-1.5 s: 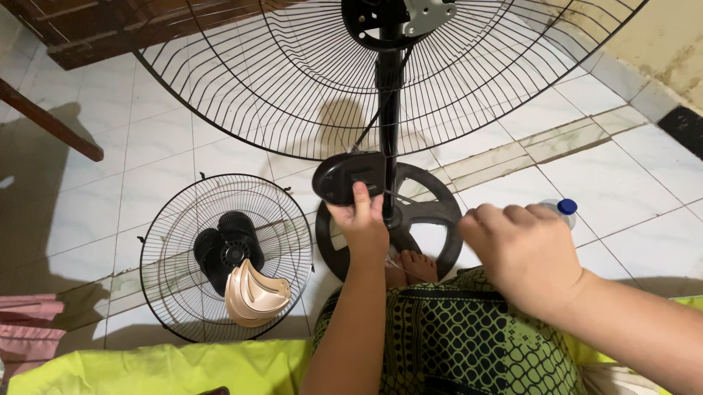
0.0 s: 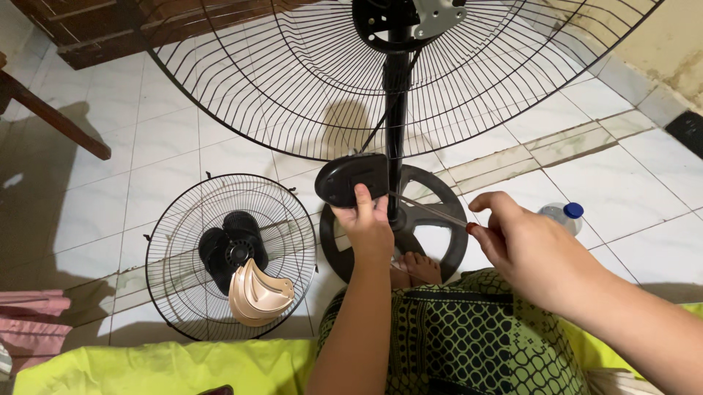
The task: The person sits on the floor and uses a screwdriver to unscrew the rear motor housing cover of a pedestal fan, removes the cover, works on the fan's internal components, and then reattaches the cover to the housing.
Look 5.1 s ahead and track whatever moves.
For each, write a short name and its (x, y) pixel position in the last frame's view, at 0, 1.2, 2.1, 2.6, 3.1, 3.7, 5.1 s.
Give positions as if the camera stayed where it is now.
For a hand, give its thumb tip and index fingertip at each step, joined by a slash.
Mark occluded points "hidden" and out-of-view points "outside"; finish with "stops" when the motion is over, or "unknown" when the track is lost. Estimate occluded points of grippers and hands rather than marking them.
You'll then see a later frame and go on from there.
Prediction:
red-handled screwdriver: (456, 221) (457, 215) (456, 213) (454, 213) (455, 217) (453, 217) (433, 130)
black plastic housing cover: (354, 179) (360, 180) (358, 180) (357, 180) (355, 180) (356, 180) (395, 178)
black switch housing with wires: (351, 194) (357, 195) (355, 195) (354, 196) (352, 196) (351, 196) (393, 195)
left hand: (359, 187)/(343, 176) (363, 189)/(348, 176) (361, 188)/(349, 175) (358, 189)/(346, 176) (355, 188)/(345, 175) (354, 190)/(345, 176) (372, 184)/(410, 170)
right hand: (470, 231)/(478, 209) (471, 229)/(501, 232) (469, 231)/(487, 196) (464, 235)/(476, 192) (473, 237)/(479, 199) (488, 246)/(475, 211) (420, 193)/(438, 188)

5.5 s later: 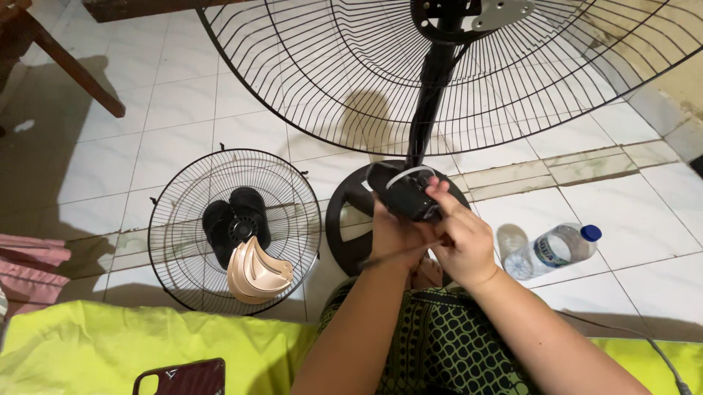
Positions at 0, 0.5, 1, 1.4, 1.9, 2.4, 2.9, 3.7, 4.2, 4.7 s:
red-handled screwdriver: (415, 249) (545, 182) (517, 181) (505, 177) (498, 172) hidden hidden hidden (477, 171) (477, 189)
black plastic housing cover: (403, 191) (441, 172) (429, 187) (420, 190) (417, 186) (415, 168) (415, 167) (414, 169) (411, 176) (423, 193)
black switch housing with wires: (397, 203) (432, 182) (422, 197) (415, 200) (412, 197) (415, 177) (416, 175) (414, 177) (407, 184) (411, 200)
left hand: (378, 183)/(422, 178) (383, 193)/(412, 186) (360, 201)/(363, 213) (312, 213)/(310, 218) (270, 242)/(271, 228) (135, 341)/(133, 337) (165, 358)/(166, 351) (162, 358)/(167, 345) (193, 320)/(178, 306) (399, 197)/(404, 197)
right hand: (420, 223)/(443, 233) (454, 202)/(477, 219) (452, 204)/(476, 221) (442, 203)/(463, 214) (435, 195)/(457, 208) (433, 179)/(443, 180) (435, 180)/(433, 176) (433, 183)/(431, 181) (431, 190)/(431, 193) (449, 212)/(435, 211)

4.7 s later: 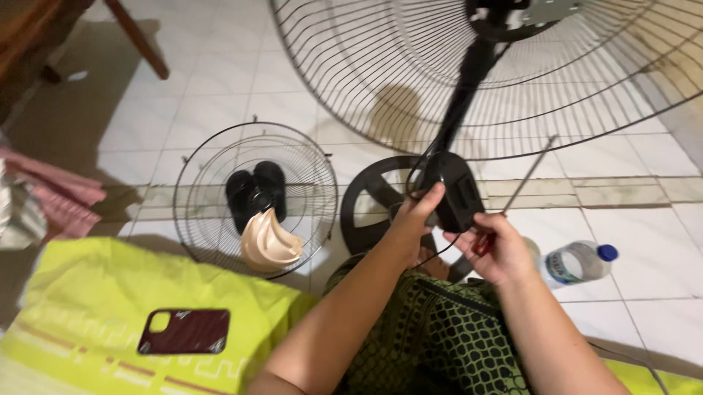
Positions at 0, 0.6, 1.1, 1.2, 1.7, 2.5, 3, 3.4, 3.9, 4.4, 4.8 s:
red-handled screwdriver: (514, 195) (507, 178) (557, 186) (568, 185) (562, 185) (560, 179) (559, 184) (563, 189) (559, 191) stops
black plastic housing cover: (457, 191) (453, 206) (483, 200) (497, 197) (507, 198) (515, 207) (516, 205) (519, 200) (512, 200) (499, 201) (500, 201)
black switch housing with wires: (443, 196) (438, 205) (432, 200) stops
left hand: (432, 191)/(435, 193) (422, 180)/(451, 189) (399, 172)/(448, 183) (392, 167)/(451, 179) (372, 168)/(445, 179) (371, 170)/(446, 183) (374, 169)/(447, 182) (376, 169)/(448, 183) (376, 170)/(447, 183) (379, 170)/(449, 183) (382, 170)/(449, 190)
right hand: (481, 215)/(465, 212) (450, 229)/(468, 210) (490, 220)/(493, 215) (517, 216)/(493, 198) (546, 213)/(492, 185) (555, 217)/(495, 189) (555, 217)/(496, 188) (557, 215)/(499, 188) (550, 215)/(494, 185) (536, 216)/(492, 193) (537, 215)/(493, 197)

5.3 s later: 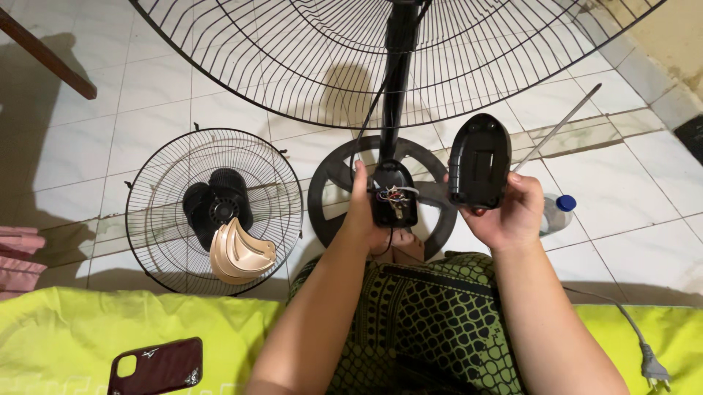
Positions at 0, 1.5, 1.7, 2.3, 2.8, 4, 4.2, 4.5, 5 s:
red-handled screwdriver: (536, 150) (558, 117) (558, 111) (556, 108) (556, 108) (567, 103) (570, 106) (574, 119) (594, 171)
black plastic housing cover: (479, 162) (519, 147) (520, 145) (519, 144) (519, 145) (529, 138) (531, 138) (533, 143) (545, 151)
black switch housing with wires: (393, 194) (398, 203) (399, 199) (399, 189) (398, 185) (416, 166) stops
left hand: (353, 161)/(406, 183) (413, 170)/(406, 195) (412, 165)/(400, 192) (404, 156)/(407, 177) (404, 161)/(399, 173) (399, 154)/(393, 168) (398, 152)/(391, 167) (393, 147)/(389, 162) (412, 149)/(401, 162)
right hand: (517, 175)/(473, 153) (559, 158)/(502, 134) (560, 156)/(502, 134) (558, 152)/(500, 136) (558, 153)/(502, 136) (567, 149)/(509, 132) (569, 150)/(511, 133) (567, 154)/(514, 136) (575, 162)/(548, 139)

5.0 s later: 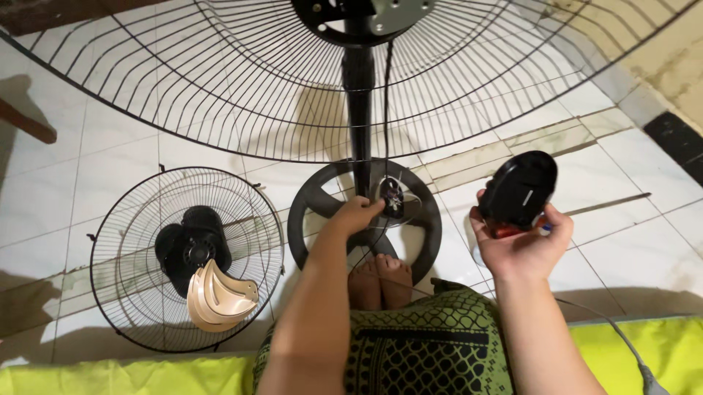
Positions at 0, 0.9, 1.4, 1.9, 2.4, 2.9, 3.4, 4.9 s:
red-handled screwdriver: (571, 213) (476, 212) (475, 209) (472, 208) (472, 208) (466, 208) (455, 214) (537, 184)
black plastic housing cover: (518, 192) (424, 257) (399, 251) (355, 262) (321, 268) (376, 264) (402, 263) (493, 216)
left hand: (384, 187)/(375, 198) (385, 261)/(390, 225) (360, 249)/(372, 229) (343, 244)/(370, 236) (318, 250)/(354, 244) (351, 241)/(371, 235) (365, 249)/(383, 242) (400, 190)/(394, 195)
right hand: (550, 206)/(521, 177) (462, 251)/(417, 244) (446, 247)/(445, 259) (440, 252)/(435, 263) (438, 256)/(437, 269) (433, 262)/(436, 271) (439, 259)/(421, 256) (530, 231)/(490, 190)

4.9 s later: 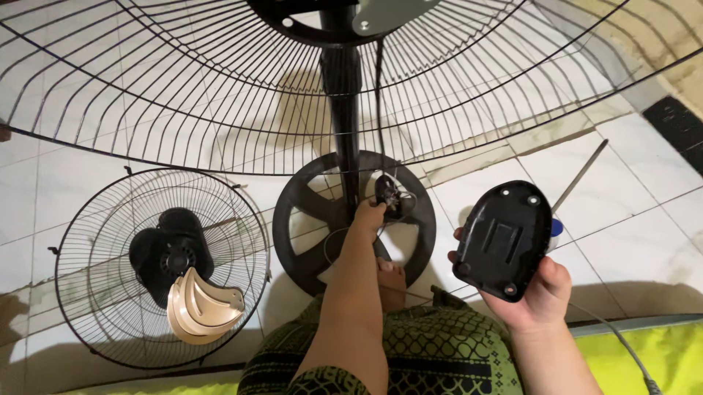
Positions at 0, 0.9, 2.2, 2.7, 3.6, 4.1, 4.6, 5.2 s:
red-handled screwdriver: (557, 205) (564, 222) (576, 237) (559, 217) (466, 198) (470, 197) (474, 199) (469, 193)
black plastic housing cover: (503, 240) (511, 230) (496, 266) (473, 253) (438, 253) stops
black switch housing with wires: (389, 196) (410, 212) (433, 288) (424, 280) (415, 290) stops
left hand: (392, 193)/(385, 196) (402, 207)/(404, 204) (392, 247)/(430, 246) (376, 241)/(426, 234) (385, 271)/(436, 240) (387, 270)/(433, 232) (403, 286)/(433, 229) (410, 310)/(430, 229)
right hand: (549, 264)/(498, 206) (549, 253)/(510, 200) (520, 287)/(487, 236) (467, 272)/(492, 269) (429, 262)/(451, 230) (436, 256)/(449, 230) stops

